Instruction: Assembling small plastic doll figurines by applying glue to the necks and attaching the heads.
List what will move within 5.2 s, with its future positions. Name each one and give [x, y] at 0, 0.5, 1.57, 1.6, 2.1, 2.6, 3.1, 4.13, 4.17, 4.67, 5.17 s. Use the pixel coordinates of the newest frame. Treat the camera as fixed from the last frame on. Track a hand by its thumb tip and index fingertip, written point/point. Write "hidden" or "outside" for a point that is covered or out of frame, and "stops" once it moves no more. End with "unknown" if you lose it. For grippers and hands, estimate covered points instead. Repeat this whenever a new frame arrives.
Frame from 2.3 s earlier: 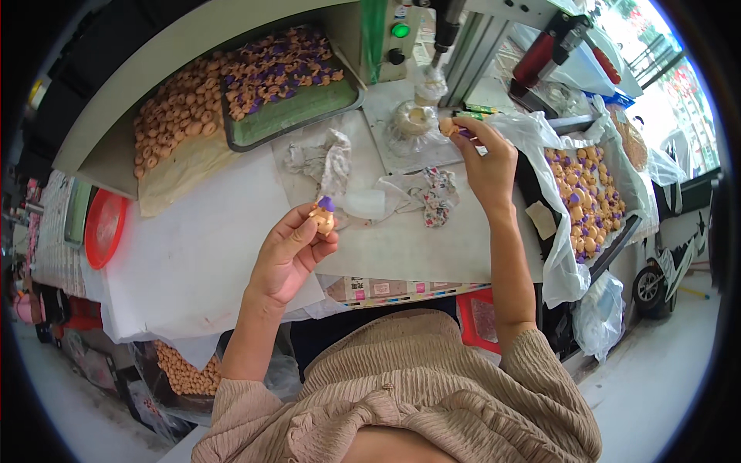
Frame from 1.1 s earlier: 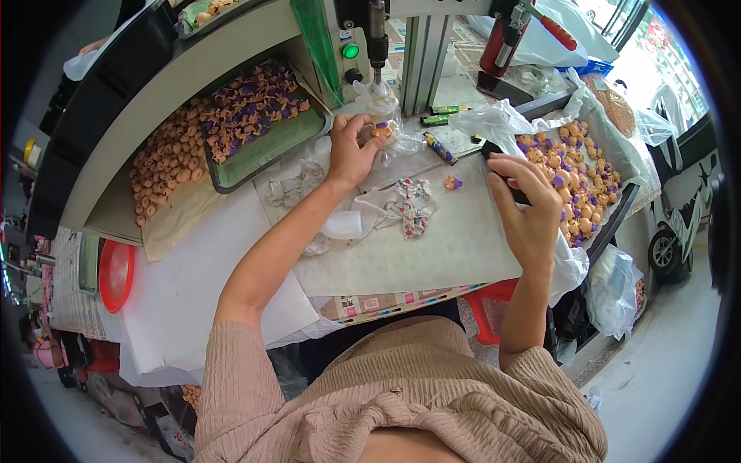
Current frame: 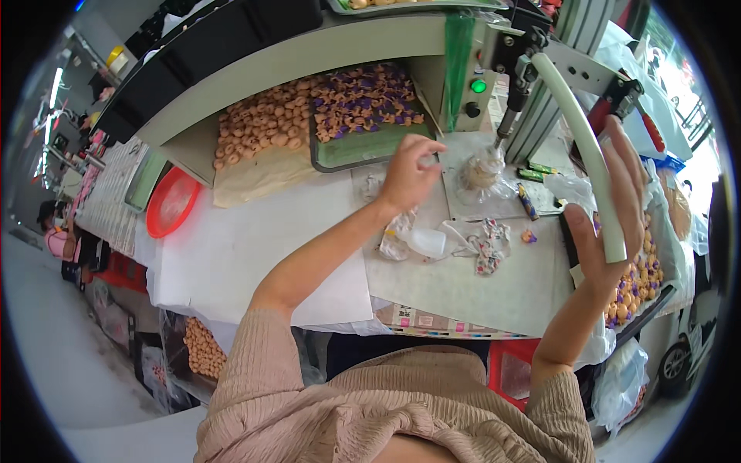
white glue bottle with yellow nozzle: [425, 242] [425, 242] [425, 242] [425, 242] [425, 242] [414, 249] [448, 255] [441, 268] [441, 269] stops
long white press lever: [586, 145] [576, 129] stops
handful of peach doll heads: hidden hidden hidden hidden [259, 173] [301, 250] [340, 268] [362, 278] stops
left hand: [439, 168]/[444, 151] [272, 137]/[259, 125] [273, 150]/[267, 142] [272, 149]/[265, 142] [260, 152]/[259, 147] [298, 232]/[304, 211] [336, 248]/[347, 236] [366, 261]/[371, 246] [366, 261]/[371, 246] [370, 264]/[373, 247] [372, 266]/[373, 247]
right hand: [573, 194]/[599, 147] [518, 246]/[521, 225] [456, 275]/[452, 265] [456, 275]/[451, 266] [463, 270]/[461, 261] [403, 260]/[409, 236] [407, 268]/[422, 252] [399, 274]/[416, 255] [399, 274]/[416, 255] [407, 274]/[424, 258] unknown

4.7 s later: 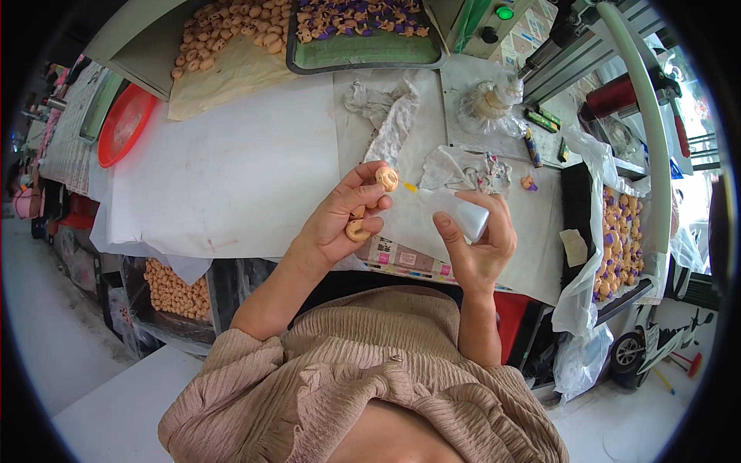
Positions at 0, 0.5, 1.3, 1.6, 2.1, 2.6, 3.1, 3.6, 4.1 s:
white glue bottle with yellow nozzle: [457, 213] [458, 216] [458, 220] [465, 218] [414, 173] [418, 168] stops
handful of peach doll heads: [365, 210] [366, 213] [370, 212] [367, 211] [316, 179] [272, 193] [233, 194] [281, 181] [306, 211]
small doll figurine with purple body: hidden hidden hidden hidden hidden hidden outside [318, 129] [353, 176]
left hand: [378, 189]/[382, 167] [380, 193]/[383, 166] [383, 196]/[386, 166] [379, 194]/[382, 164] [305, 149]/[322, 136] [259, 156]/[280, 132] [226, 166]/[244, 140] [278, 152]/[302, 128] [323, 186]/[343, 159]

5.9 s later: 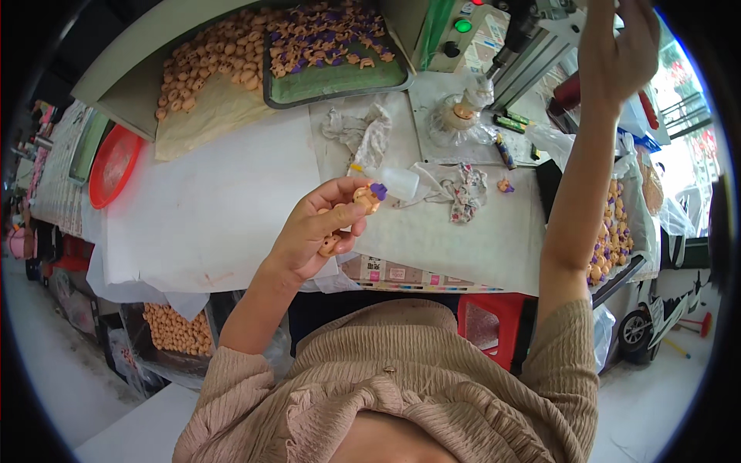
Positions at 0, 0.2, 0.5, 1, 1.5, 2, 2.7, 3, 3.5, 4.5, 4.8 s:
white glue bottle with yellow nozzle: [397, 183] [397, 183] [397, 183] [397, 183] [397, 183] [397, 183] [397, 183] [397, 183] [397, 183] [457, 198] [452, 209]
long white press lever: hidden hidden hidden hidden hidden hidden hidden [635, 111] [604, 99] stops
assembled peach and purple doll: [462, 112] [462, 112] [480, 106] [616, 201] hidden hidden hidden hidden hidden hidden hidden
handful of peach doll heads: [331, 234] [339, 243] [321, 231] [387, 239] [455, 181] hidden hidden hidden [350, 121] [333, 212] [345, 215]
small doll figurine with purple body: [372, 196] [375, 195] [349, 180] [404, 187] [488, 144] [505, 121] [509, 126] hidden hidden hidden hidden
left hand: [363, 209]/[369, 188] [365, 209]/[374, 188] [343, 192]/[353, 174] [400, 198]/[409, 180] [492, 151]/[487, 146] [509, 128]/[501, 112] [507, 134]/[500, 118] [487, 123]/[484, 112] [355, 85]/[373, 84] [332, 196]/[343, 175] [345, 207]/[357, 183]

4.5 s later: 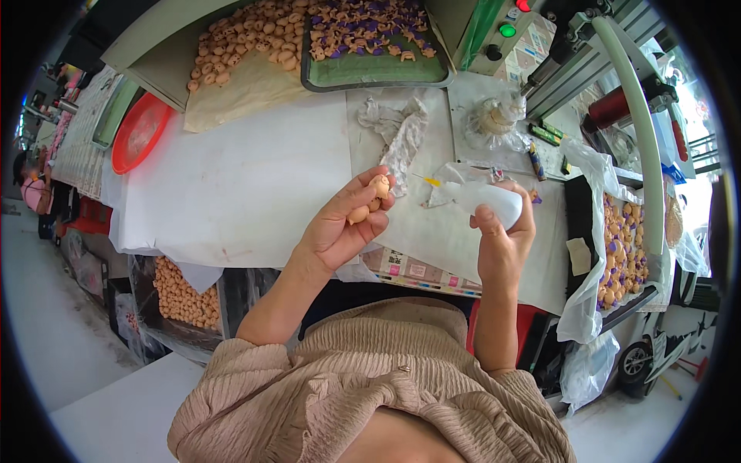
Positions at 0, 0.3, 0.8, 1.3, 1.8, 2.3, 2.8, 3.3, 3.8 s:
white glue bottle with yellow nozzle: [486, 204] [480, 214] [472, 217] [464, 219] [461, 218] [462, 217] [462, 229] stops
handful of peach doll heads: [368, 203] [380, 207] [378, 211] [379, 213] [380, 214] stops
left hand: [369, 186]/[383, 166] [381, 199]/[395, 176] [379, 192]/[396, 179] [379, 186]/[398, 181] [380, 186]/[402, 190] [381, 188]/[403, 190] stops
right hand: [475, 205]/[489, 187] [473, 216]/[488, 198] [453, 221]/[472, 203] [446, 224]/[467, 204] [446, 222]/[464, 202] [447, 220]/[466, 203] [449, 230]/[469, 215] stops

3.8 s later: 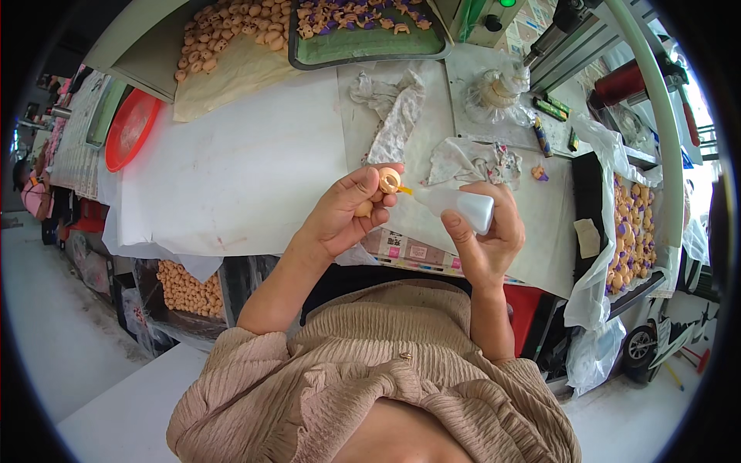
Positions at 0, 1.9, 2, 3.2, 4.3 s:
white glue bottle with yellow nozzle: [461, 207] [436, 158] stops
handful of peach doll heads: [373, 198] [289, 176] [293, 172] [348, 185] hidden
small doll figurine with purple body: hidden [357, 22] [355, 33] [393, 186] [439, 162]
left hand: [371, 169]/[398, 169] [278, 151]/[317, 141] [283, 149]/[320, 139] [382, 193]/[385, 172] [423, 167]/[427, 163]
right hand: [442, 212]/[465, 193] [359, 32]/[358, 19] [357, 43]/[355, 30] [408, 191]/[407, 175] unknown

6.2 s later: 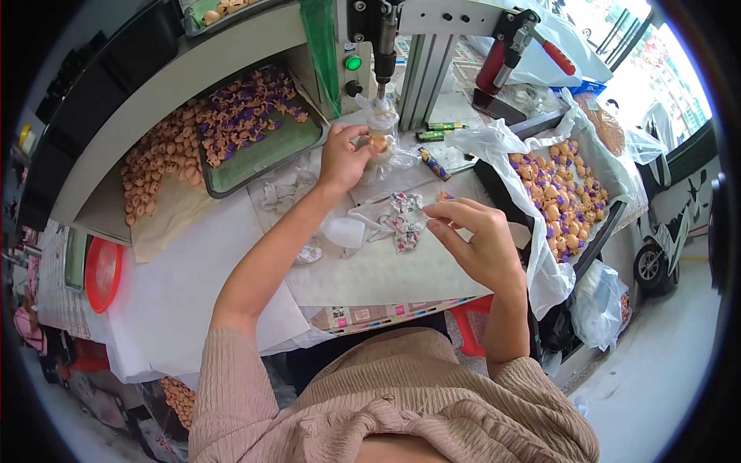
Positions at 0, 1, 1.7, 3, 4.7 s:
white glue bottle with yellow nozzle: [343, 231] [343, 231] [343, 231] [368, 251] [369, 258]
handful of peach doll heads: hidden hidden [264, 215] [269, 279] [272, 279]
left hand: [379, 146]/[370, 134] [377, 159]/[369, 144] [268, 200]/[280, 191] [265, 270]/[271, 251] [272, 272]/[275, 249]
right hand: [440, 223]/[436, 208] outside [332, 229]/[329, 201] [299, 280]/[310, 256] [303, 283]/[313, 262]

